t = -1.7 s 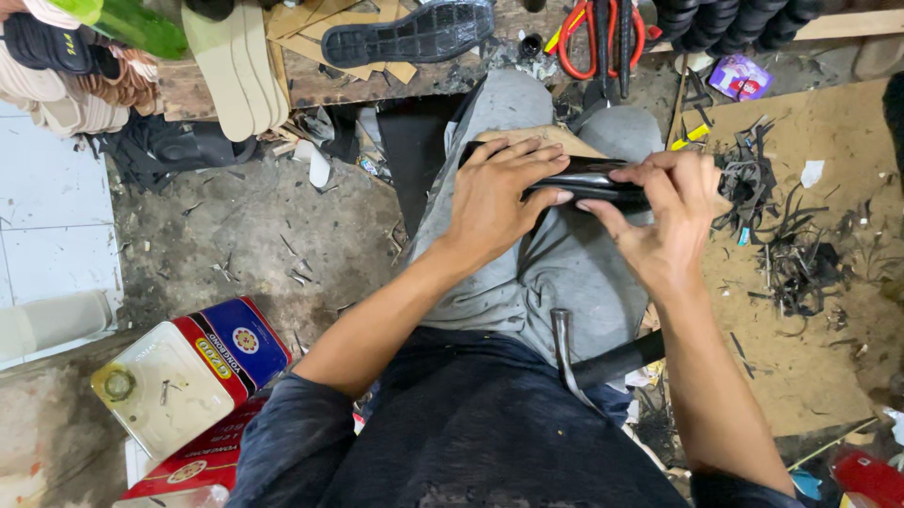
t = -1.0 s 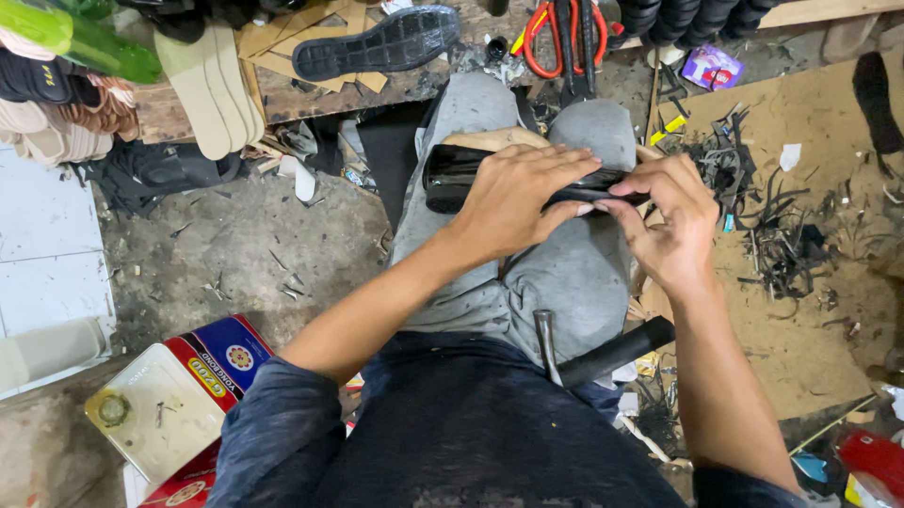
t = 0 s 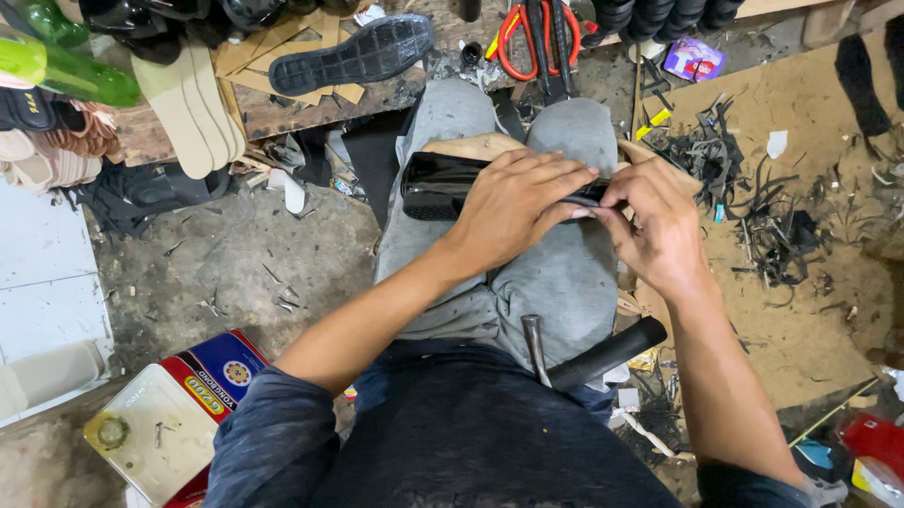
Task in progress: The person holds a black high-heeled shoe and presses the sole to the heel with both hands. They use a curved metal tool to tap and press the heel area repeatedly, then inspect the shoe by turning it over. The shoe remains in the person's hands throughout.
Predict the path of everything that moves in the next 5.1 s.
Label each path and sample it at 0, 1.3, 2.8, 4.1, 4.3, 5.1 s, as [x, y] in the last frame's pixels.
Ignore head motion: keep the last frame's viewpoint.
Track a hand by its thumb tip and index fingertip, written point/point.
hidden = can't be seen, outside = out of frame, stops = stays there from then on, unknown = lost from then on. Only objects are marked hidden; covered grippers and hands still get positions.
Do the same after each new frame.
black shoe on a wooden last: [504, 182] [507, 189] [496, 193] [483, 173] [482, 172] [497, 171]
left hand: [578, 214]/[593, 169] [579, 213]/[591, 162] [495, 228]/[488, 175] [448, 198]/[438, 149] [479, 214]/[476, 175] [512, 200]/[499, 187]
right hand: [597, 212]/[611, 199] [598, 191]/[607, 168] [508, 219]/[527, 201] [526, 206]/[539, 158] [541, 205]/[552, 171] [545, 197]/[548, 154]

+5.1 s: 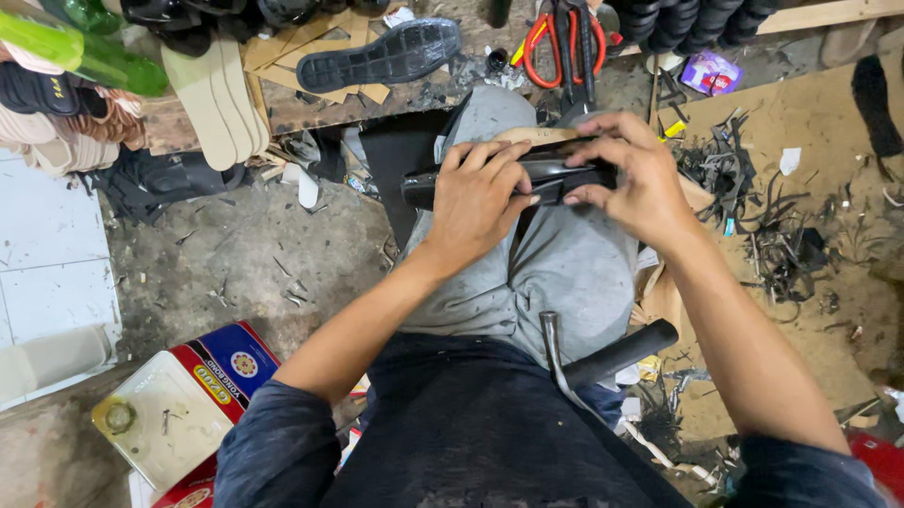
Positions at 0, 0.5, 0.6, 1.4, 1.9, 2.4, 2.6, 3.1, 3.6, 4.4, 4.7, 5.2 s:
black shoe on a wooden last: [520, 175] [516, 178] [513, 177] [515, 180] [514, 179] [517, 181] [511, 179] [507, 181] [506, 170] [496, 156] [501, 168] [506, 180]
left hand: [533, 204]/[521, 190] [532, 207]/[519, 191] [533, 204]/[519, 189] [513, 215]/[504, 206] [512, 206]/[504, 198] [506, 207]/[503, 179] [500, 202]/[489, 152] [489, 195]/[483, 155] [446, 150]/[448, 125] [424, 102]/[485, 85] [431, 84]/[511, 75] [447, 88]/[518, 87]
right hand: [566, 202]/[572, 161] [553, 197]/[568, 177] [552, 191]/[577, 164] [538, 214]/[546, 195] [534, 199]/[557, 162] [529, 201]/[536, 171] [523, 205]/[528, 165] [516, 200]/[530, 165] [552, 205]/[547, 141] [499, 285]/[519, 197] [521, 296]/[511, 219] [594, 395]/[565, 358]

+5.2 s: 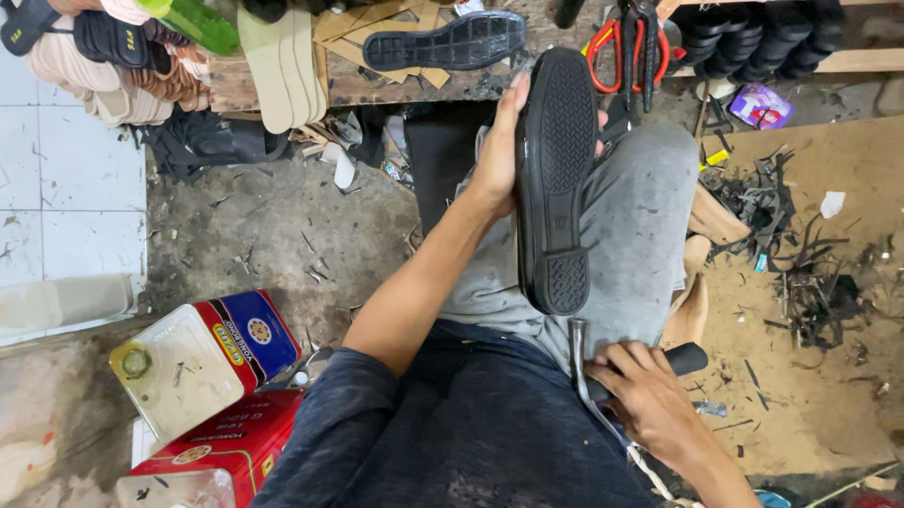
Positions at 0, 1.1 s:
black shoe on a wooden last: [557, 179] [546, 279]
curved metal hammer with black handle: [596, 387] [666, 258]
left hand: [514, 81]/[582, 89] [571, 159]/[598, 204]
right hand: [613, 408]/[589, 367] [622, 261]/[617, 243]

